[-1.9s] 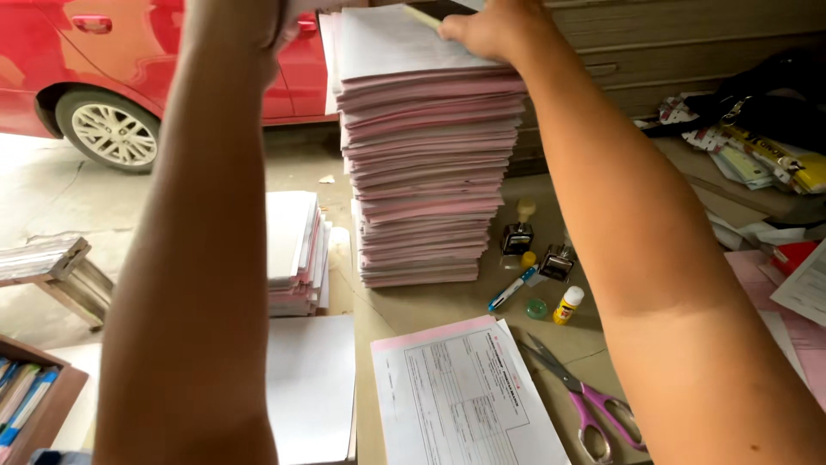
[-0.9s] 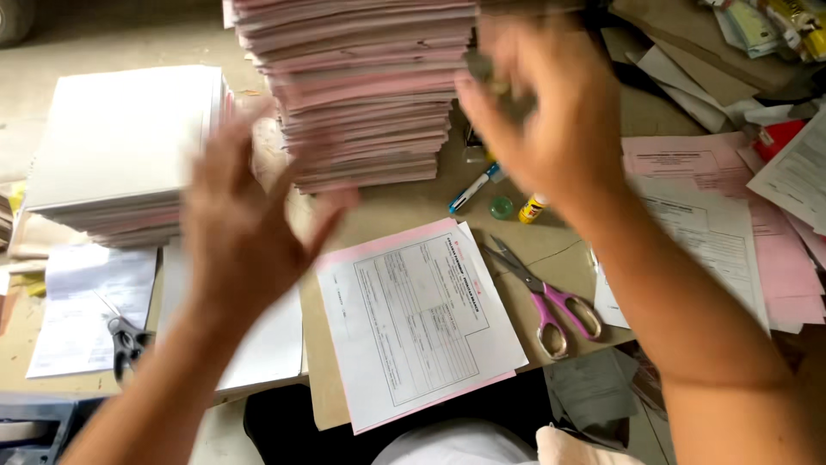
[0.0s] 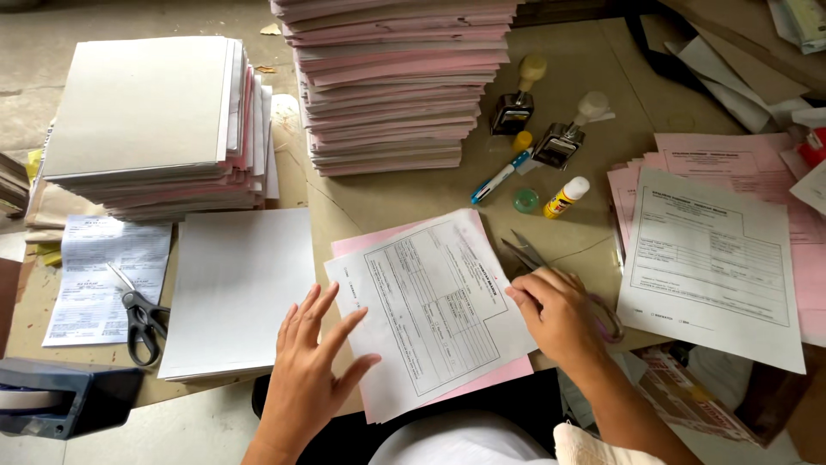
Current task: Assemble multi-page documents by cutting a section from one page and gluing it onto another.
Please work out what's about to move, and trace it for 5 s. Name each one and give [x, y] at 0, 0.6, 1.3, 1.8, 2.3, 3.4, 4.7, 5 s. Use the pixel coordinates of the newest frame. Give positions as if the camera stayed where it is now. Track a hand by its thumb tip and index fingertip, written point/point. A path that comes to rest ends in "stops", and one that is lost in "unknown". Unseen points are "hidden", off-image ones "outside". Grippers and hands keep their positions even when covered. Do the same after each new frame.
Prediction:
pink-handled scissors: [536, 262] [536, 262] [536, 262] hidden hidden hidden [564, 283] [553, 306]
white printed form: [432, 310] [463, 321] [475, 283] [475, 296] [524, 287] [502, 343] [422, 249] [410, 242]
white printed form with a creased corner: hidden hidden [342, 265] [362, 304] [388, 301] [385, 363] stops
left hand: [378, 358]/[363, 309] [359, 311]/[371, 292] [352, 279]/[361, 292] [351, 275]/[360, 278] [312, 275]/[327, 262] [403, 285]/[420, 276] [366, 325]/[359, 284] [388, 309]/[376, 265]
right hand: [511, 293]/[517, 298] [524, 302]/[538, 251] [522, 285]/[510, 284] [526, 277]/[525, 281] [582, 281]/[579, 265] [538, 289]/[527, 267] [575, 330]/[590, 300] [577, 359]/[546, 324]

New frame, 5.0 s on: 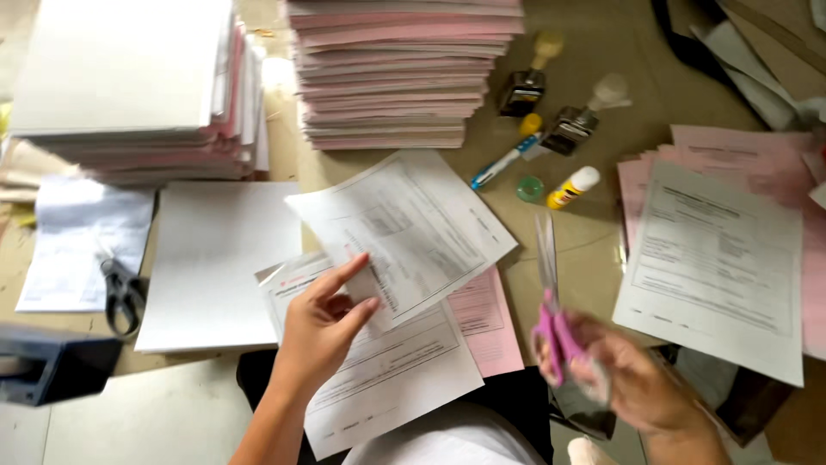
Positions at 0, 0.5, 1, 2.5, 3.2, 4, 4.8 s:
pink-handled scissors: [551, 310] [471, 367] [439, 359] [445, 356] [486, 387] [469, 388] [467, 390]
white printed form: [403, 236] [396, 229] [401, 238] [402, 239] [402, 289] [401, 342] [402, 338]
left hand: [376, 302]/[366, 255] [385, 273]/[368, 220] [400, 294]/[386, 235] [406, 300]/[397, 241] [388, 352]/[402, 283] [377, 402]/[423, 327] [377, 400]/[426, 328]
right hand: [572, 368]/[542, 327] [533, 407]/[457, 385] [462, 401]/[430, 368] [453, 392]/[434, 362] [532, 419]/[485, 408] [514, 433]/[476, 399] [516, 434]/[465, 398]

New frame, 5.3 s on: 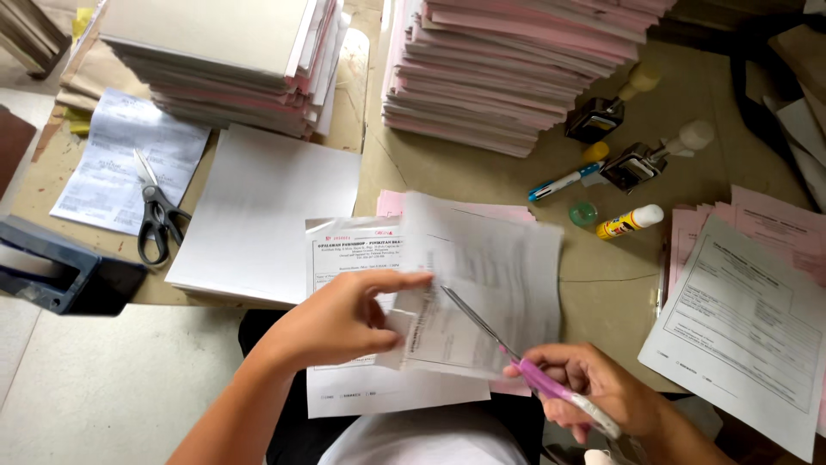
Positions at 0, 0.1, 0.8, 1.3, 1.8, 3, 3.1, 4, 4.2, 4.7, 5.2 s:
pink-handled scissors: [520, 364] [521, 354] [514, 302] [520, 281] [466, 338] [462, 325] [462, 326] [507, 371] [507, 375] [505, 375] [552, 287]
white printed form: [480, 287] [457, 275] stops
small paper slip with red number: [394, 323] [380, 318] [459, 329] [464, 334] [451, 255] [452, 254] [452, 254] [442, 320] [443, 326] [447, 329] hidden
blank paper offcut: hidden hidden hidden hidden hidden hidden hidden [473, 309] [471, 321] [459, 321] [459, 321]
left hand: [389, 341]/[435, 280] [374, 339]/[409, 274] [474, 338]/[463, 299] [463, 342]/[457, 349] [447, 263]/[444, 273] [454, 262]/[452, 272] [454, 262]/[452, 271] [441, 314]/[435, 322] [443, 331]/[431, 333] [444, 331]/[439, 337] [422, 262]/[418, 271]
right hand: [539, 414]/[505, 379] [532, 400]/[510, 369] [468, 340]/[482, 309] [487, 340]/[492, 295] [445, 388]/[451, 355] [438, 358]/[453, 342] [437, 357]/[452, 343] [499, 422]/[490, 394] [502, 427]/[490, 397] [501, 422]/[490, 398] [564, 330]/[564, 276]

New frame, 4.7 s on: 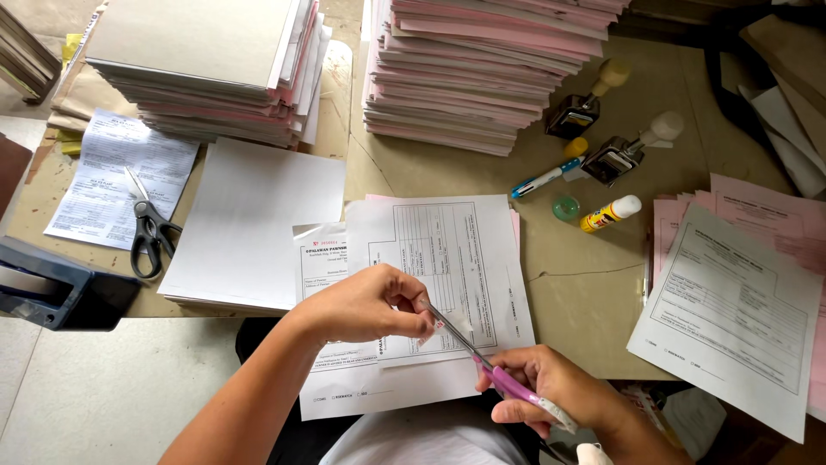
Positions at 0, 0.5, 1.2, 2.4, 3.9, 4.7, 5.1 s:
pink-handled scissors: [494, 372] [538, 284] [541, 294] stops
yellow glue stick: [609, 214] [609, 214] [609, 214] [447, 254] [438, 258] outside [784, 247]
left hand: [429, 331]/[424, 336] [409, 266]/[405, 274] [434, 278]/[423, 281] [392, 291]/[404, 286] [368, 289]/[393, 267] [691, 325]/[710, 296] [735, 333]/[753, 311]
right hand: [491, 418]/[481, 396] [551, 325]/[549, 273] [613, 238]/[663, 217] [427, 264]/[436, 248] [421, 269]/[423, 259] outside [804, 238]/[819, 229]

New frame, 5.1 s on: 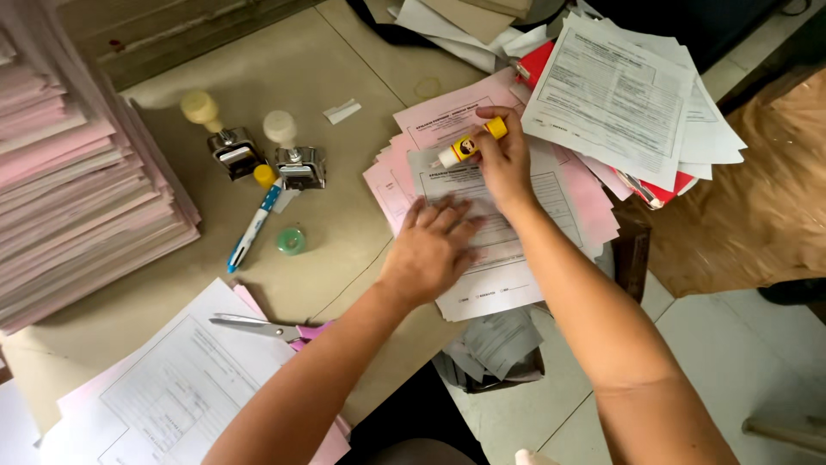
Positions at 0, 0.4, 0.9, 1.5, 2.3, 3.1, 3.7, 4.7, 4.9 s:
yellow glue stick: [471, 143] [473, 146] [469, 149] [477, 130] [470, 136] [471, 136] [482, 126] [297, 238] [297, 238]
left hand: [478, 249]/[480, 218] [414, 161]/[420, 133] [431, 166]/[424, 133] [429, 169]/[425, 135] [427, 169]/[424, 137] [428, 166]/[421, 136] [404, 178]/[411, 146] outside outside
right hand: [476, 128]/[481, 111] [478, 133]/[484, 114] [476, 137]/[480, 119] [463, 147]/[485, 107] [446, 166]/[471, 107] [452, 163]/[471, 112] [470, 147]/[474, 117] outside/[230, 413] outside

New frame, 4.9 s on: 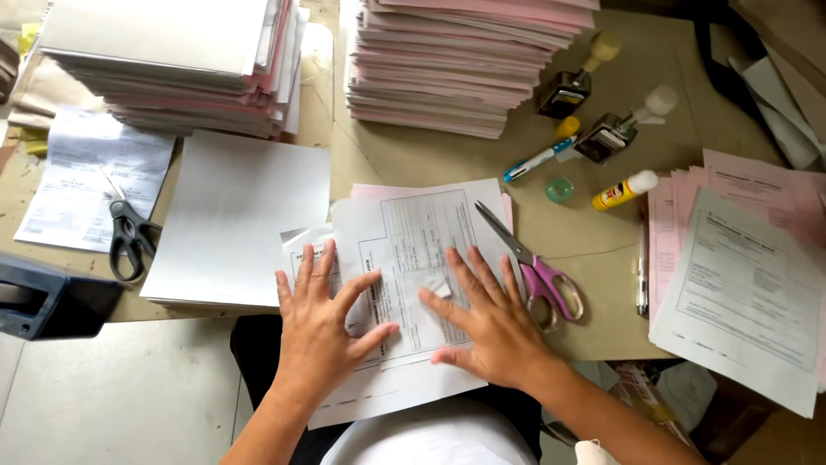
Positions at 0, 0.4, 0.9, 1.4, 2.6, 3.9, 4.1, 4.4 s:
white printed form: [423, 269] [423, 269] [423, 269] [423, 269] [438, 277] [602, 388] [609, 439] [594, 419]
white printed form with a creased corner: [368, 377] [368, 377] [368, 377] [368, 377] [376, 360] [385, 301] [382, 288] [375, 235]
blank paper offcut: [436, 289] [436, 289] [436, 289] [436, 289] [436, 289] [600, 387] hidden hidden
left hand: [397, 330]/[376, 278] [397, 329]/[375, 279] [398, 328]/[376, 275] [399, 326]/[388, 282] [369, 293]/[348, 266] [296, 244]/[281, 215] [295, 234]/[279, 207] [289, 237]/[256, 210]
right hand: [434, 361]/[420, 292] [446, 299]/[442, 239] [417, 314]/[412, 254] [442, 315]/[439, 260] [493, 279]/[509, 236] [664, 402]/[651, 380] [652, 461]/[646, 449] outside

